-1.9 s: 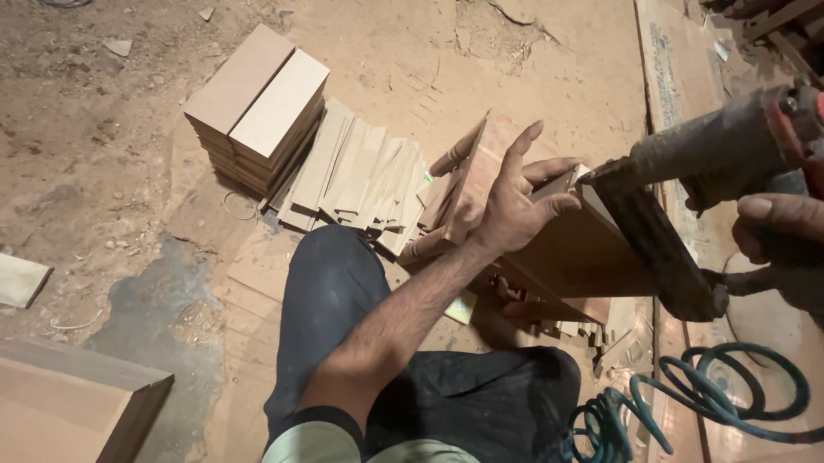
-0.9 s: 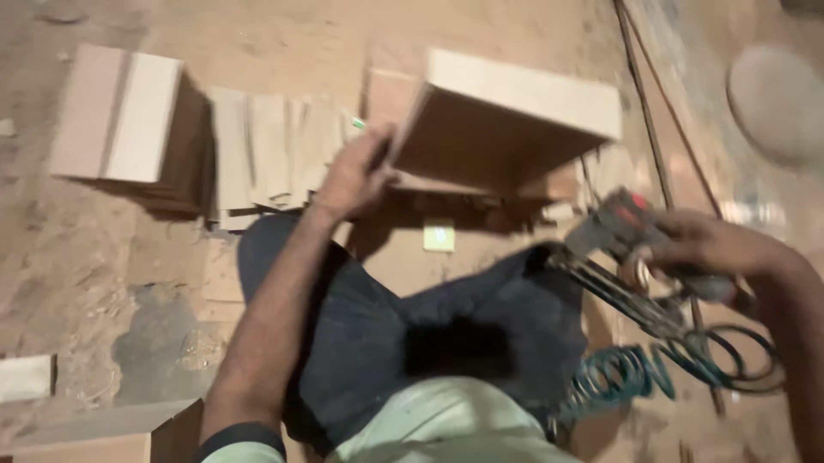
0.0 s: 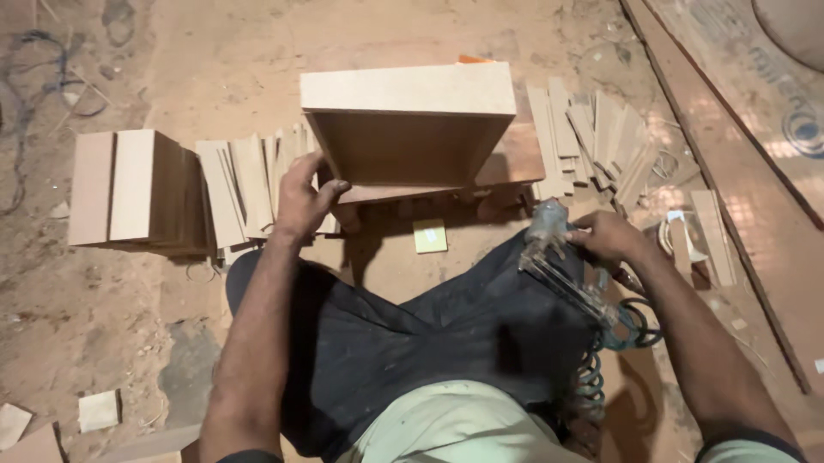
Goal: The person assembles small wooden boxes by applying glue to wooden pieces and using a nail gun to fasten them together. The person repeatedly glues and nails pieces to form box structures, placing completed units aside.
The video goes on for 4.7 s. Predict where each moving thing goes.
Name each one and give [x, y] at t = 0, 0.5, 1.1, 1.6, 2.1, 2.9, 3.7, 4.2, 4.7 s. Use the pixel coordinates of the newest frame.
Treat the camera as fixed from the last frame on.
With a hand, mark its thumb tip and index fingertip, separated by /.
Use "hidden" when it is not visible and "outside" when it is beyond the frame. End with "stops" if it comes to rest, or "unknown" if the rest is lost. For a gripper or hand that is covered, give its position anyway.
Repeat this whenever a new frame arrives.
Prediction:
shallow wooden box: [407, 123] [412, 119] [416, 153] [422, 133] [412, 138] [413, 140] [393, 129] [397, 125] [403, 127]
pneumatic nail gun: [566, 264] [575, 256] [575, 256] [575, 256] [575, 256] [575, 256] [587, 275] [691, 209] [652, 62]
left hand: [345, 187]/[333, 154] [337, 189]/[324, 149] [305, 109]/[301, 154] [372, 79]/[339, 49] [477, 132]/[487, 81] [475, 134]/[476, 88] [476, 133]/[480, 91] [491, 123]/[475, 106] [479, 103]/[502, 65]
right hand: [568, 240]/[576, 224] [460, 193]/[460, 158] [517, 94]/[511, 164] [488, 158]/[509, 97] [471, 153]/[489, 94] [474, 160]/[482, 82] [589, 266]/[566, 234] [696, 231]/[685, 196] [690, 50]/[703, 60]

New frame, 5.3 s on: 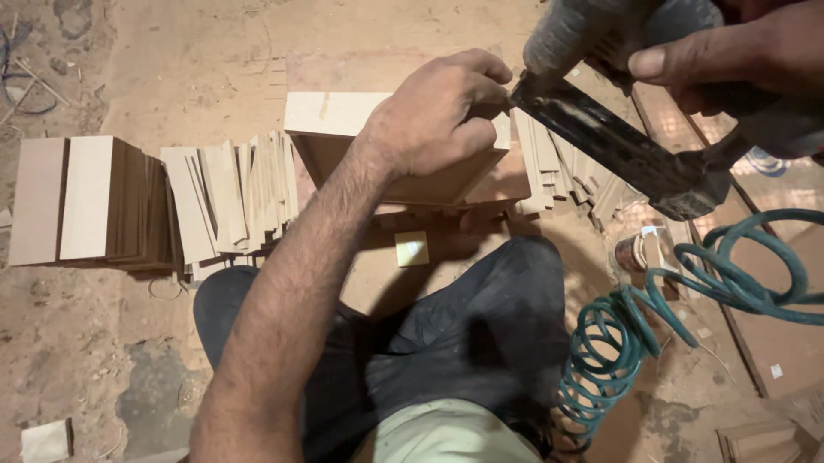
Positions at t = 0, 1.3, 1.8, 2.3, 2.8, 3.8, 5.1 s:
shallow wooden box: [393, 148] [406, 145] [413, 141] [386, 162] [398, 160] [393, 166] [393, 148]
pneumatic nail gun: [637, 90] [634, 82] [529, 81] [514, 46] [566, 26] [457, 18] [408, 18]
left hand: [478, 127]/[497, 99] [471, 104]/[492, 74] [340, 124]/[320, 79] [347, 131]/[340, 115] [369, 136]/[348, 67] [347, 119]/[346, 68] [369, 112]/[330, 65]
right hand: [641, 77]/[672, 95] [633, 93]/[631, 71] [571, 74]/[565, 37] [569, 36]/[574, 14] [611, 19]/[618, 12] [523, 0]/outside [485, 6]/outside

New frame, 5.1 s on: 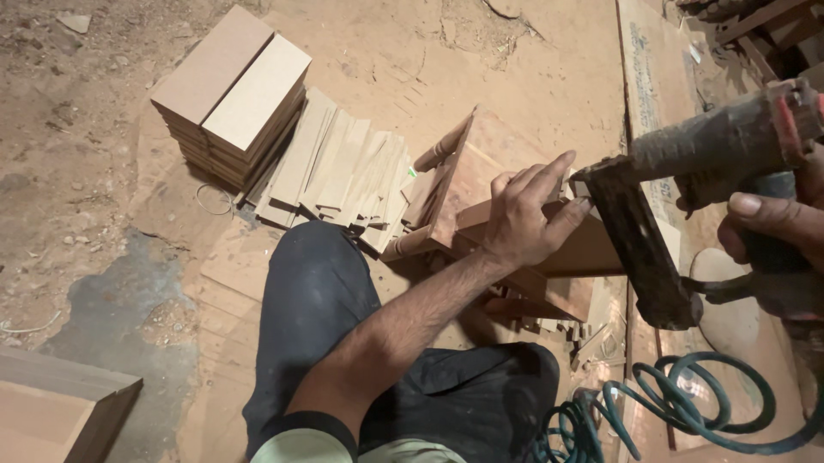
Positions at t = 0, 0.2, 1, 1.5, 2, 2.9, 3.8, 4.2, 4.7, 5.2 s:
shallow wooden box: [573, 238] [572, 237] [582, 238] [574, 248] [565, 236] [493, 309] [342, 349] [48, 431] outside outside
pneumatic nail gun: [702, 186] [701, 185] [706, 193] [679, 227] outside [546, 407] hidden hidden hidden hidden
left hand: [582, 206]/[566, 154] [583, 207]/[569, 156] [576, 212]/[549, 137] [575, 207]/[526, 135] [573, 212]/[572, 175] [459, 354]/[460, 347] [269, 392]/[230, 321] outside outside outside
right hand: [722, 207]/[723, 172] [721, 209]/[717, 178] [727, 212]/[709, 176] [689, 268]/[692, 230] outside [556, 403]/[547, 406] [403, 331]/[380, 284] [379, 294]/[371, 267] [398, 327]/[398, 314] [397, 329]/[398, 317]

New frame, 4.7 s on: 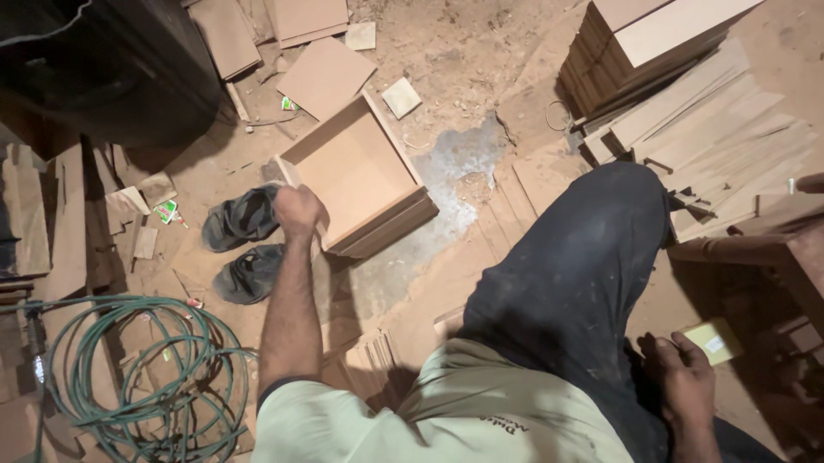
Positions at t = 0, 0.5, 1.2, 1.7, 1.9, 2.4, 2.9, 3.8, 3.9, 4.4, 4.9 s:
shallow wooden box: [350, 171] [356, 175] [351, 163] [376, 180] stops
grooved wooden slat: hidden hidden hidden hidden hidden outside [680, 15] [710, 333] [719, 327] [721, 338] [714, 333]
left hand: [301, 186]/[299, 197] [306, 188]/[306, 197] [302, 179]/[303, 191] [448, 263]/[444, 267] [550, 206]/[536, 213] [626, 34]/[615, 19] [632, 46]/[624, 38] [675, 338]/[712, 328] [677, 335]/[717, 326] [677, 331]/[725, 334] [682, 321]/[722, 328]
right hand: [662, 342]/[669, 334] [659, 345]/[665, 338] [653, 320]/[662, 316] [671, 320]/[677, 324] [678, 347]/[681, 354] [772, 383]/[777, 392] [759, 290]/[765, 296] [770, 273]/[776, 273] [785, 294]/[790, 293] [770, 316]/[767, 313] [817, 366]/outside

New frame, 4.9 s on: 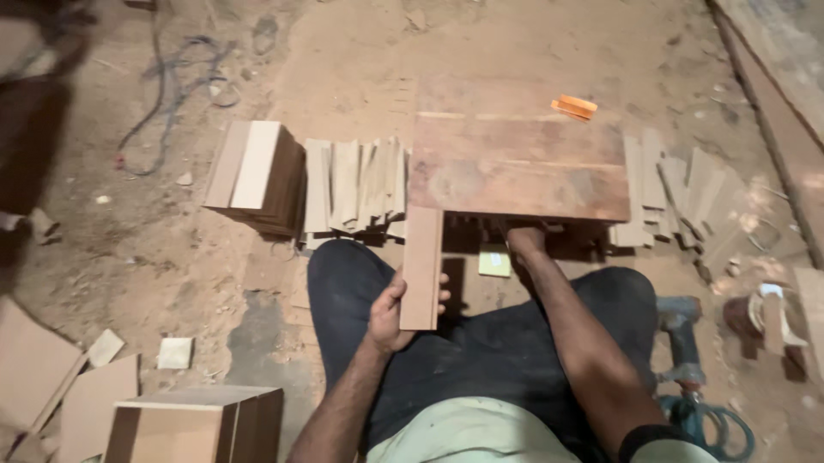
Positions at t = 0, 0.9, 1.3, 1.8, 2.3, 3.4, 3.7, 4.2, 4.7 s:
grooved wooden slat: [421, 268] [479, 243] [483, 257] [459, 294] [462, 295] [458, 290] [431, 308] stops
grooved wooden slat: hidden [545, 242] [545, 249] [468, 290] [469, 291] [464, 287] [438, 302] stops
wooden glue spreader stick: [772, 318] [772, 318] [772, 318] [772, 318] [772, 318] [772, 318] [772, 318] [736, 312] [744, 322]
left hand: [400, 283]/[423, 260] [459, 249]/[468, 231] [473, 255]/[482, 240] [440, 298]/[475, 283] [440, 302]/[487, 297] [453, 316]/[484, 297] [442, 303]/[455, 302] [434, 296]/[445, 290] [436, 294]/[444, 289]
right hand: [508, 208]/[510, 199] [545, 279]/[568, 247] [555, 280]/[564, 256] [480, 344]/[487, 313] [473, 343]/[477, 318] [470, 343]/[470, 322] [510, 324]/[514, 306] [739, 328]/[753, 325] [738, 333]/[743, 332]

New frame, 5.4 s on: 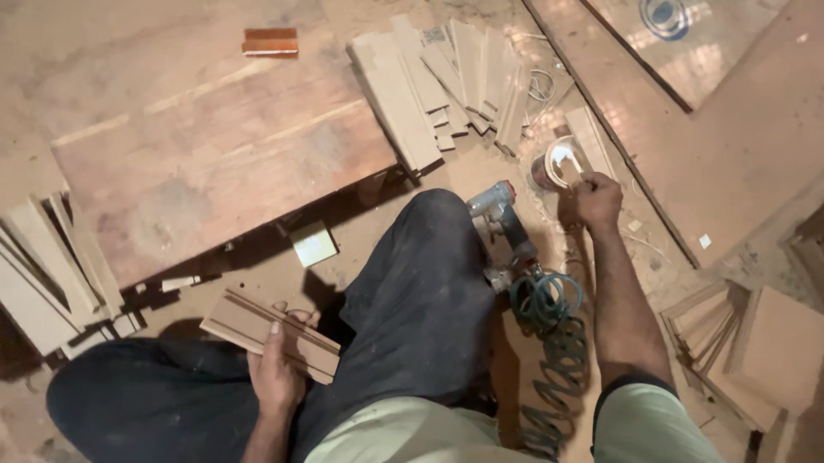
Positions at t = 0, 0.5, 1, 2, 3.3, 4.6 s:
grooved wooden slat: [270, 338] [271, 310] [301, 332] [316, 343] [311, 348] [238, 304]
grooved wooden slat: [282, 320] [277, 306] [308, 333] [322, 349] [317, 353] [238, 290]
wooden glue spreader stick: [570, 170] [562, 184] [318, 340] [365, 326] [312, 365] [268, 357]
left hand: [275, 325]/[284, 306] [300, 318]/[289, 297] [309, 352]/[282, 321] [317, 364]/[291, 330] [316, 367]/[294, 335] [188, 301]/[210, 277]
right hand: [579, 179]/[579, 174] [567, 189]/[561, 180] [389, 318]/[367, 317] [408, 300]/[392, 298] [393, 341]/[361, 337] [330, 343]/[311, 326]

